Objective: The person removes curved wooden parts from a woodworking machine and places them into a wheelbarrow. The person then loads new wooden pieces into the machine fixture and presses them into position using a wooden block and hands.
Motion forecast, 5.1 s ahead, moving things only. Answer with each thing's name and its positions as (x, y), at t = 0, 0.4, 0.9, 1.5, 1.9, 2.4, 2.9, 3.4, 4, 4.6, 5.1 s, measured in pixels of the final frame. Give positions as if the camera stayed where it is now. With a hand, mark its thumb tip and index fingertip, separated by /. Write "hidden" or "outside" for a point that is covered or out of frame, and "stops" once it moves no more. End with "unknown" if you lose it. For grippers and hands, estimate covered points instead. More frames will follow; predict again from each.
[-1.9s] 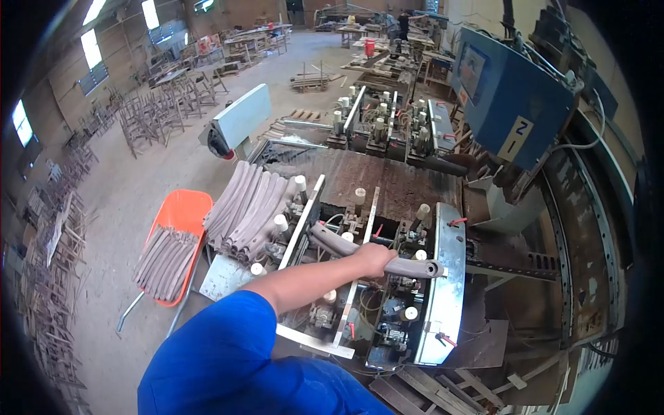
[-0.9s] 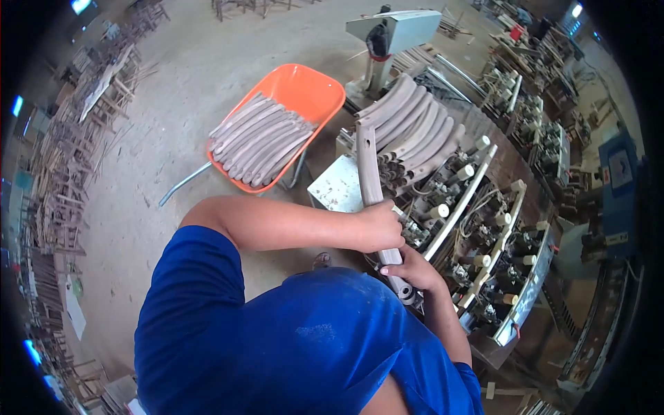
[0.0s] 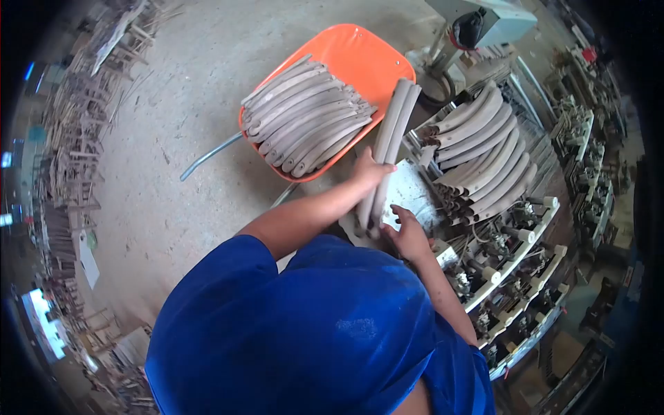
pair of curved wooden parts: (384, 156) (329, 135) (325, 138) (332, 145) (331, 142) (336, 138) stops
left hand: (391, 169)/(377, 156) (317, 145)/(313, 135) (310, 134)/(307, 125) (327, 148)/(324, 137) (323, 140)/(326, 131) (305, 200)/(302, 199) (276, 148)/(285, 160) (330, 147)/(315, 140) (479, 171)/(481, 161) (470, 166)/(463, 147) (447, 158)/(431, 148)
right hand: (382, 227)/(395, 210) (383, 260)/(389, 254) (371, 256)/(376, 251) (371, 270)/(375, 266) (371, 279)/(374, 275) (370, 275)/(372, 272) (372, 273)/(374, 270) (379, 269)/(382, 268) (388, 298)/(383, 298) (395, 303)/(391, 302) (393, 309)/(390, 307)

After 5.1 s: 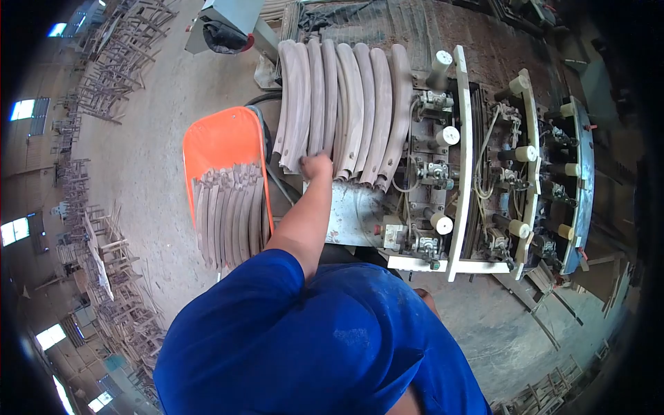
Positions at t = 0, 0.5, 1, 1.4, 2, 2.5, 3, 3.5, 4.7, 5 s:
curved wooden piece: (330, 99) (330, 100) (332, 98) (334, 96) (333, 95) (313, 96) (293, 87) (302, 148) (537, 272) (544, 245)
curved wooden piece: hidden hidden hidden hidden hidden (315, 98) (292, 89) (306, 158) (481, 393) (506, 387)
left hand: (319, 150)/(304, 156) (306, 149)/(310, 158) (303, 146)/(308, 156) (300, 150)/(305, 158) (307, 153)/(308, 156) (306, 154)/(313, 156) (269, 144)/(284, 142) (277, 151)/(302, 148) (535, 289)/(560, 273) (546, 259)/(567, 256)
right hand: (410, 296)/(408, 295) (417, 297)/(415, 296) (418, 295)/(416, 296) (418, 295)/(417, 295) (348, 252)/(351, 239) (300, 131)/(327, 129) (285, 115)/(305, 113) (286, 238)/(319, 210) (472, 394)/(470, 392) (501, 387)/(498, 385)

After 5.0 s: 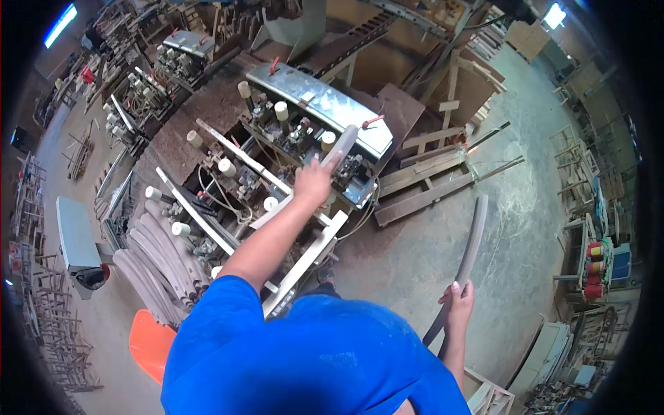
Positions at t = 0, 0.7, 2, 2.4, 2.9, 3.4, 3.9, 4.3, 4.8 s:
curved wooden piece: (313, 178) (327, 178) (313, 186) stops
curved wooden piece: (464, 274) (456, 222) (480, 173) (496, 166) (448, 141) (276, 139) (267, 147) (265, 151) (263, 153)
left hand: (327, 181)/(337, 152) (335, 180)/(331, 152) (339, 176)/(334, 148) (356, 189)/(332, 166) (464, 162)/(441, 138) (294, 137)/(285, 113) (279, 146)/(275, 121) stops
right hand: (455, 282)/(454, 283) (452, 230)/(450, 232) (482, 186)/(481, 189) (495, 182)/(491, 181) (441, 170)/(432, 158) (383, 223)/(384, 216) (431, 275)/(430, 279) (399, 266)/(398, 264) (401, 259)/(400, 274)

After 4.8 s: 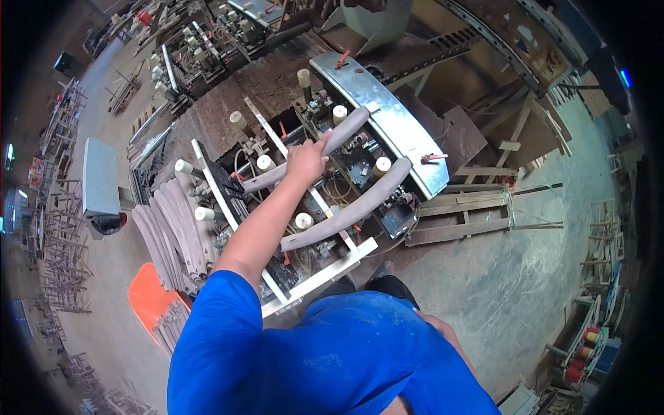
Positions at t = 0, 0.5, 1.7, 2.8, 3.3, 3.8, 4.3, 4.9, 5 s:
long pale wooden block: (320, 277) (320, 277) (357, 178) (345, 167) (350, 174) stops
left hand: (325, 159)/(329, 130) (304, 189)/(284, 163) (251, 238)/(236, 221) (319, 159)/(312, 146) (330, 176)/(319, 155) (356, 220)/(350, 204) (354, 219)/(345, 199) (321, 183)/(308, 157) (323, 183)/(304, 155)
right hand: (414, 308)/(408, 318) (336, 298)/(327, 286) (348, 179)/(351, 153) (339, 173)/(346, 147) stops

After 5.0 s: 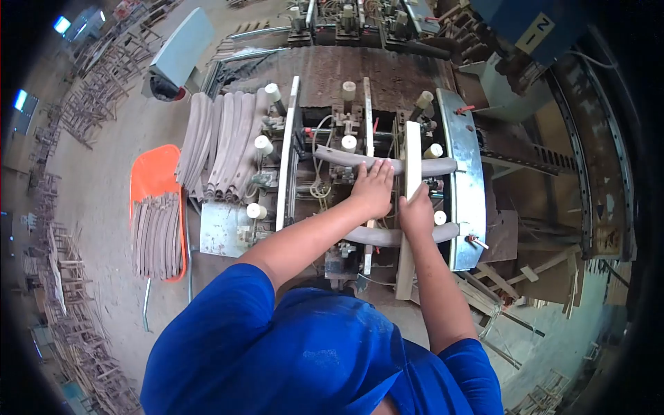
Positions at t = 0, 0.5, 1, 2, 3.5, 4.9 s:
left hand: (387, 197)/(388, 164) (328, 154)/(329, 159) (325, 156)/(327, 161) (329, 221)/(326, 217) (386, 249)/(389, 232) (230, 232)/(238, 234)

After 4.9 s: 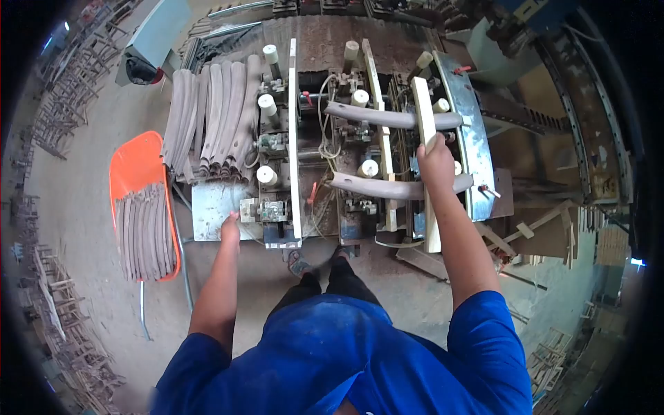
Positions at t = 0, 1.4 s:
long pale wooden block: (430, 161) (428, 241)
left hand: (231, 210)/(239, 212) (330, 114)/(320, 107)
right hand: (423, 146)/(437, 139) (429, 267)/(436, 240)

